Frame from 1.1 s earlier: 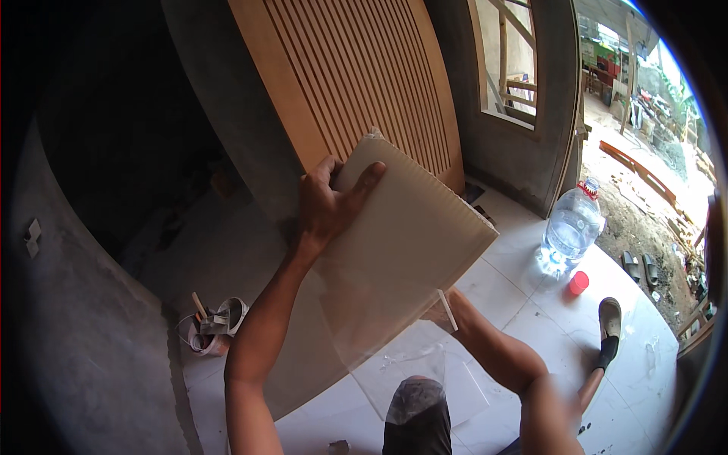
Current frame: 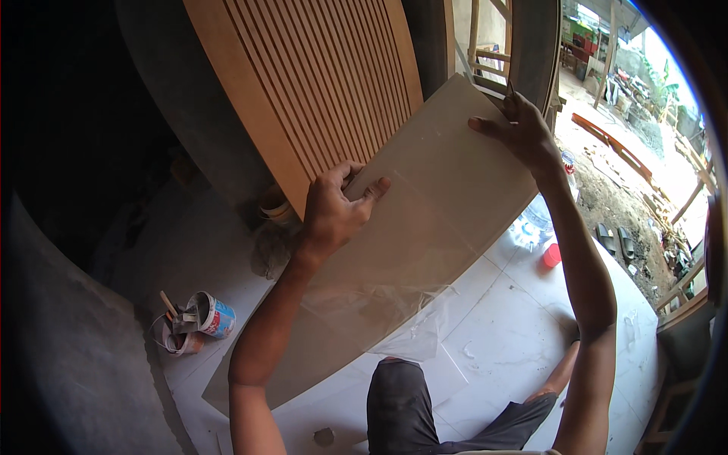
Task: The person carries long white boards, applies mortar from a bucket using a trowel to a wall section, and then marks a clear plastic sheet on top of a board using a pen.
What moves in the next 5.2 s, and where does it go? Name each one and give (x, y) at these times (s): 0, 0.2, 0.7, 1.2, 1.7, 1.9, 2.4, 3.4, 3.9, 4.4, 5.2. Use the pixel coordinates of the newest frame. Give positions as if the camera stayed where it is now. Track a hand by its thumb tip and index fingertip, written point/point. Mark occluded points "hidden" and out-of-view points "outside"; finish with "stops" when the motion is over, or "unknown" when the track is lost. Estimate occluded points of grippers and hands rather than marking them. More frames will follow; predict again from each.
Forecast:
long wide white panel: (336, 296) (340, 297) (353, 303) (360, 299) (356, 307) (363, 295) (324, 306) (385, 298) (392, 327) (356, 385) (364, 392)
short white panel offcut: (466, 148) (445, 151) (504, 265) (626, 173) hidden hidden hidden hidden hidden hidden hidden
clear plastic film: (392, 318) (388, 312) (388, 317) (398, 322) (411, 314) (401, 312) (378, 305) (266, 425) (265, 435) outside (307, 437)
narrow white panel with hole: (355, 400) (355, 400) (355, 400) (355, 400) (355, 400) (355, 400) (355, 400) (355, 400) (355, 400) (355, 400) (359, 358)
small thin blade: (510, 89) hidden hidden hidden (448, 205) (450, 201) (454, 191) hidden hidden (481, 323) (474, 330)
left hand: (390, 185)/(370, 184) (394, 189)/(374, 189) (385, 198)/(378, 183) (376, 191)/(375, 180) (388, 204)/(374, 178) (386, 324)/(383, 272) (365, 328)/(371, 322) outside (259, 448)/(256, 450) outside (302, 443)/(312, 442)
right hand: (473, 123)/(494, 113) (455, 139)/(486, 117) (532, 246)/(539, 240) (641, 222)/(630, 219) (416, 239)/(431, 207) (424, 227)/(431, 210) (429, 219)/(436, 209) (538, 174)/(535, 172) (543, 234)/(549, 241) (473, 322)/(479, 334) (464, 333)/(475, 344)

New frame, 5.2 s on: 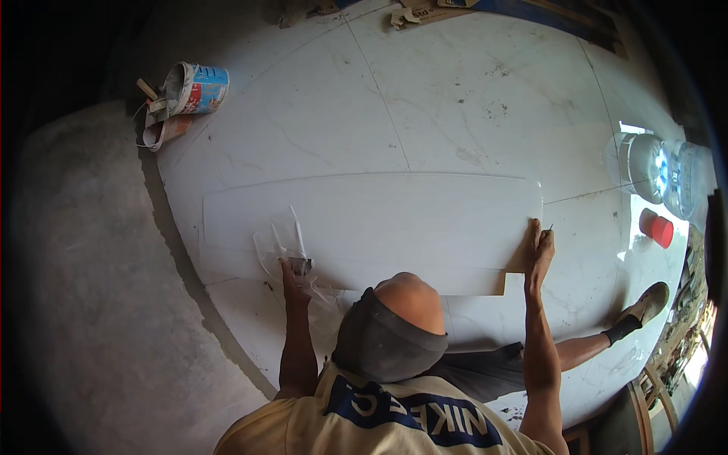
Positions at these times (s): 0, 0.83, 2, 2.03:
long wide white panel: (373, 222) (403, 189) hidden hidden
clear plastic film: (290, 250) (340, 235) hidden hidden
narrow white panel with hole: (353, 280) (363, 264) hidden hidden
small thin blade: (551, 227) (656, 281) hidden hidden
left hand: (281, 261)/(296, 255) (324, 222)/(336, 226) unknown
right hand: (538, 221)/(539, 243) (643, 271)/(641, 299) unknown

